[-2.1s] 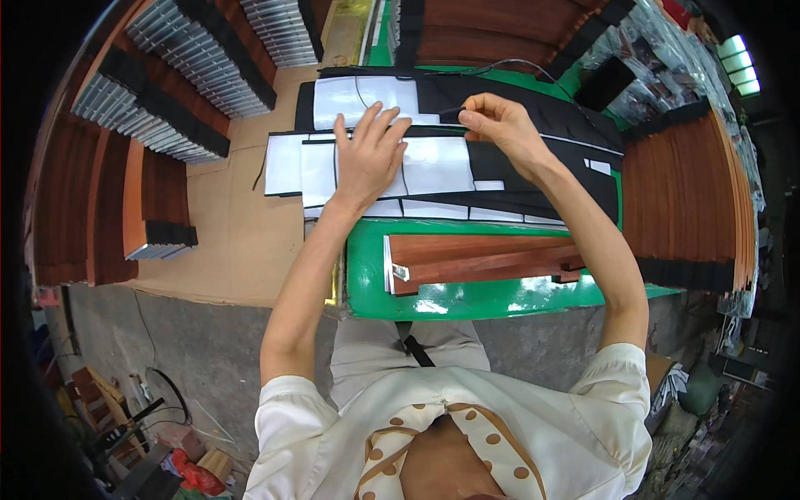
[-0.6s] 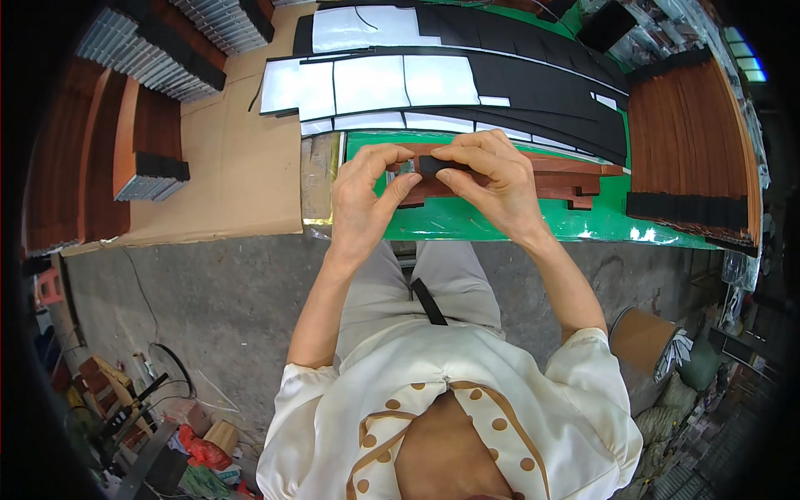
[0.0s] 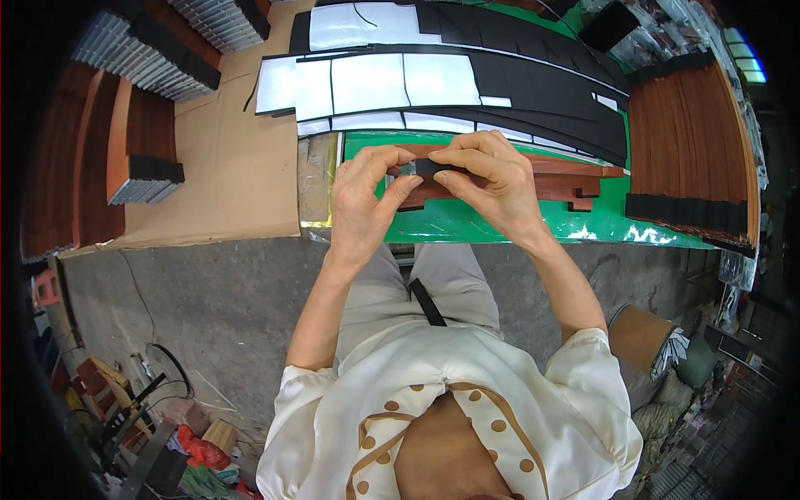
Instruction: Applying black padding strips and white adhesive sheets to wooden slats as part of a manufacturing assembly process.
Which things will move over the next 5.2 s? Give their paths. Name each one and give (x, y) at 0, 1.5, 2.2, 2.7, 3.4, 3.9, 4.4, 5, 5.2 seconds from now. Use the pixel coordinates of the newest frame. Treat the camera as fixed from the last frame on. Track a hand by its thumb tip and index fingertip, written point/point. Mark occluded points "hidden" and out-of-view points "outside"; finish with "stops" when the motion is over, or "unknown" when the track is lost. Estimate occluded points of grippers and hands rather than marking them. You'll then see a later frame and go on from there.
reddish-brown wooden slat: (531, 176) (532, 168) (509, 176) (509, 176) (509, 176) (505, 166) (490, 166) stops
black padding piece: (492, 84) (492, 84) (487, 88) (485, 82) (579, 185) (629, 181) (603, 168) stops
left hand: (418, 183)/(405, 161) (409, 183)/(412, 159) (451, 122)/(475, 108) (444, 117)/(469, 107) (562, 187)/(558, 173) (590, 198)/(598, 166) (589, 175)/(590, 163) stops
right hand: (442, 179)/(438, 157) (442, 180)/(444, 159) (493, 104)/(493, 91) (497, 82)/(493, 78) (585, 201)/(593, 183) (623, 190)/(628, 177) (606, 177)/(605, 163) stops

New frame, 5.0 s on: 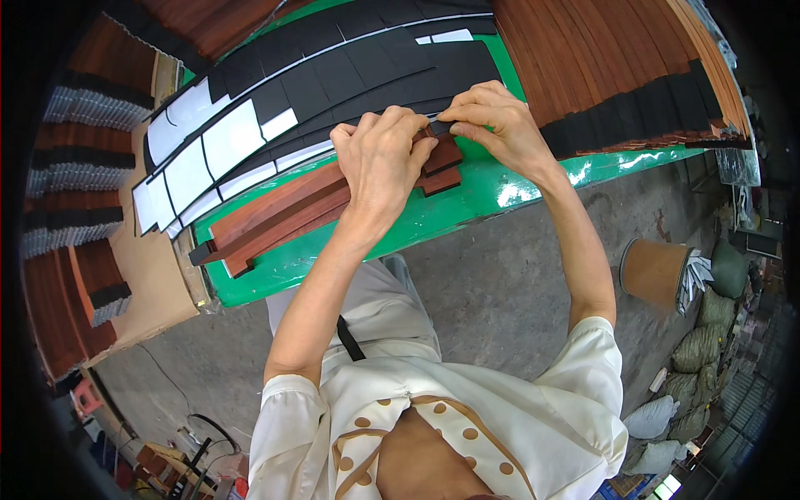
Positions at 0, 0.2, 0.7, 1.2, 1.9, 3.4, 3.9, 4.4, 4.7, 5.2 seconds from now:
reddish-brown wooden slat: (330, 190) (330, 190) (333, 189) (334, 188) (323, 185) (292, 208) stops
reddish-brown wooden slat: (67, 296) (67, 296) (67, 296) (67, 296) (67, 296) (67, 296) (67, 296) (59, 288) (76, 351) (154, 207)
left hand: (431, 143)/(422, 126) (434, 143)/(425, 124) (433, 140)/(426, 129) (433, 139)/(426, 125) (426, 142)/(439, 121) (208, 275)/(188, 259) (88, 329)/(77, 333) (82, 325)/(72, 328) (124, 367)/(123, 353) (217, 297)/(205, 272)
right hand: (453, 132)/(444, 118) (453, 133)/(445, 118) (470, 120)/(462, 100) (471, 121)/(466, 109) (456, 112)/(455, 95) (506, 142)/(509, 125) (416, 129)/(406, 122) (353, 178)/(332, 178) (247, 248)/(232, 249) (227, 239)/(225, 199)

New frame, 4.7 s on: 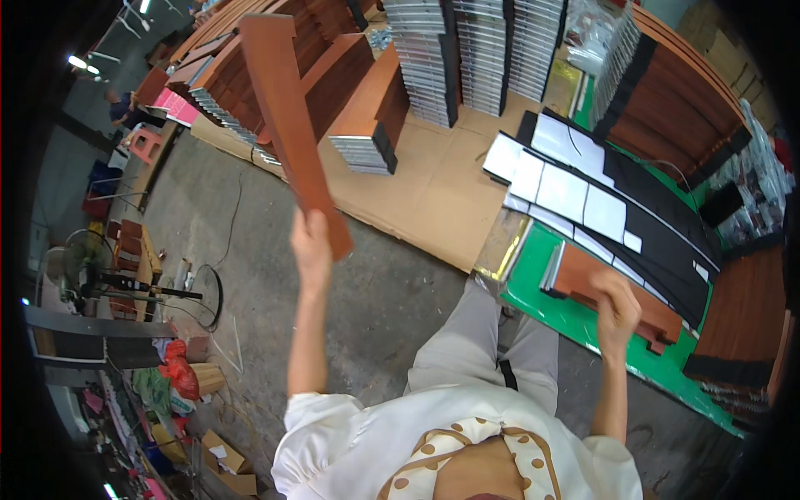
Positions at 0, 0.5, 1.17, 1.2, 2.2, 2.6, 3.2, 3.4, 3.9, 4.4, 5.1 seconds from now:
reddish-brown wooden slat: (290, 125) (605, 210) (630, 291) (632, 289) (637, 286) (637, 286) (637, 286) (637, 286) (637, 286) (637, 286) (643, 295)
black padding piece: hidden hidden (619, 167) (619, 167) (602, 160) (625, 156) (618, 309) (607, 318) (608, 276) (598, 299) (601, 263)
left hand: (317, 207)/(321, 196) (539, 290)/(544, 265) (549, 265)/(554, 249) (549, 266)/(553, 248) (585, 193)/(578, 164) (590, 159)/(584, 152) (582, 311)/(579, 299) (575, 321)/(576, 303) (582, 291)/(579, 274) (569, 309)/(580, 289) (574, 270)/(575, 252)
right hand: (599, 290)/(597, 282) (631, 285)/(634, 262) (639, 308)/(645, 289) (639, 309)/(645, 288) (598, 178)/(599, 173) (621, 165)/(618, 162) (597, 324)/(608, 305) (588, 331)/(596, 314) (605, 289)/(610, 280) (588, 316)/(596, 299) (595, 277)/(596, 258)

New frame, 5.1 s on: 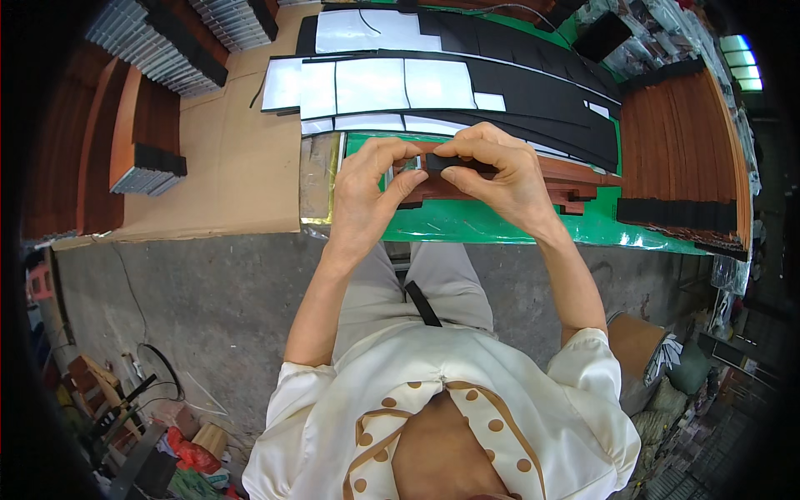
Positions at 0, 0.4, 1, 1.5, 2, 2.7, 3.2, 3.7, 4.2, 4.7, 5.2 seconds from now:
reddish-brown wooden slat: (531, 171) (531, 171) (534, 171) (531, 167) (504, 177) stops
black padding piece: (440, 162) (436, 163) (433, 164) (445, 167) (437, 164) (437, 164) (437, 164) (437, 164) (413, 161) (413, 162) (420, 160)
black padding piece: (488, 79) (488, 79) (488, 79) (488, 79) (488, 79) (494, 70) (622, 130) (641, 184) (616, 180) stops
left hand: (419, 175)/(411, 153) (420, 175)/(413, 153) (420, 178)/(413, 156) (410, 177)/(420, 154) (412, 115)/(428, 92) (442, 114)/(462, 102) (589, 123)/(573, 114) (600, 187)/(600, 161) (587, 183)/(585, 167) stops
right hand: (450, 175)/(441, 151) (447, 174)/(437, 154) (446, 176)/(435, 154) (453, 171)/(447, 149) (491, 96)/(490, 85) (501, 78)/(497, 76) (602, 133)/(611, 127) (627, 185)/(631, 174) (606, 185)/(607, 172) stops

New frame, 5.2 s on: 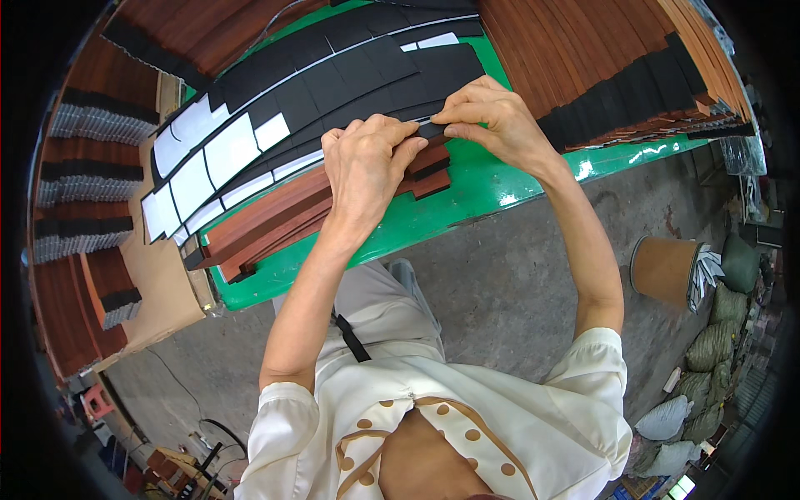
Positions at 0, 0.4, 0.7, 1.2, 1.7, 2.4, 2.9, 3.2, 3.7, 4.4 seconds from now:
reddish-brown wooden slat: (319, 195) (320, 196) (316, 200) (311, 192) (312, 191) (285, 205) stops
reddish-brown wooden slat: (81, 302) (81, 302) (81, 302) (81, 302) (81, 302) (81, 302) (79, 294) (72, 337) (124, 275) (274, 201)
black padding piece: (195, 259) (195, 259) (194, 260) (199, 257) (242, 273) hidden hidden hidden hidden hidden
left hand: (421, 144)/(410, 130) (420, 145)/(413, 127) (416, 147)/(423, 126) (403, 175)/(407, 144) (219, 268)/(216, 257) (122, 341)/(111, 339) (98, 315)/(89, 319) (102, 357)/(98, 356) (233, 337)/(222, 308) (213, 256)/(199, 238)
right hand: (449, 134)/(439, 120) (469, 112)/(458, 100) (442, 122)/(442, 106) (477, 102)/(465, 92) (486, 126)/(478, 114) (502, 115)/(494, 101) (363, 144)/(348, 149) (292, 189)/(277, 199) (173, 327)/(162, 287) (346, 172)/(327, 155)

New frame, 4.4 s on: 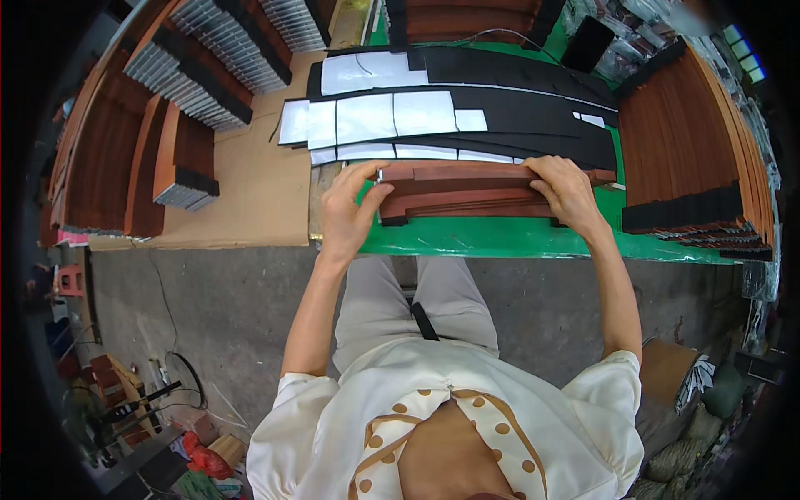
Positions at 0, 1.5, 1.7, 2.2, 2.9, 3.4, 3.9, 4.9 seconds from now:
reddish-brown wooden slat: (488, 175) (471, 190) (471, 190) (471, 190) (512, 177) (514, 179) (518, 180) (510, 177)
black padding piece: (418, 60) (407, 53) (403, 65) (408, 179) (411, 174) (413, 176) (414, 178) (417, 184)
left hand: (384, 189)/(381, 166) (392, 73)/(390, 63) (397, 72)/(391, 80) (393, 189)/(391, 167) (398, 189)/(389, 168) (397, 190)/(390, 170) (398, 192)/(390, 173) (392, 192)/(400, 176)
right hand: (534, 184)/(528, 165) (425, 58)/(424, 57) (426, 74)/(417, 65) (425, 190)/(415, 166) (423, 185)/(411, 164) (421, 187)/(410, 166) (419, 187)/(409, 167) (421, 186)/(416, 169)

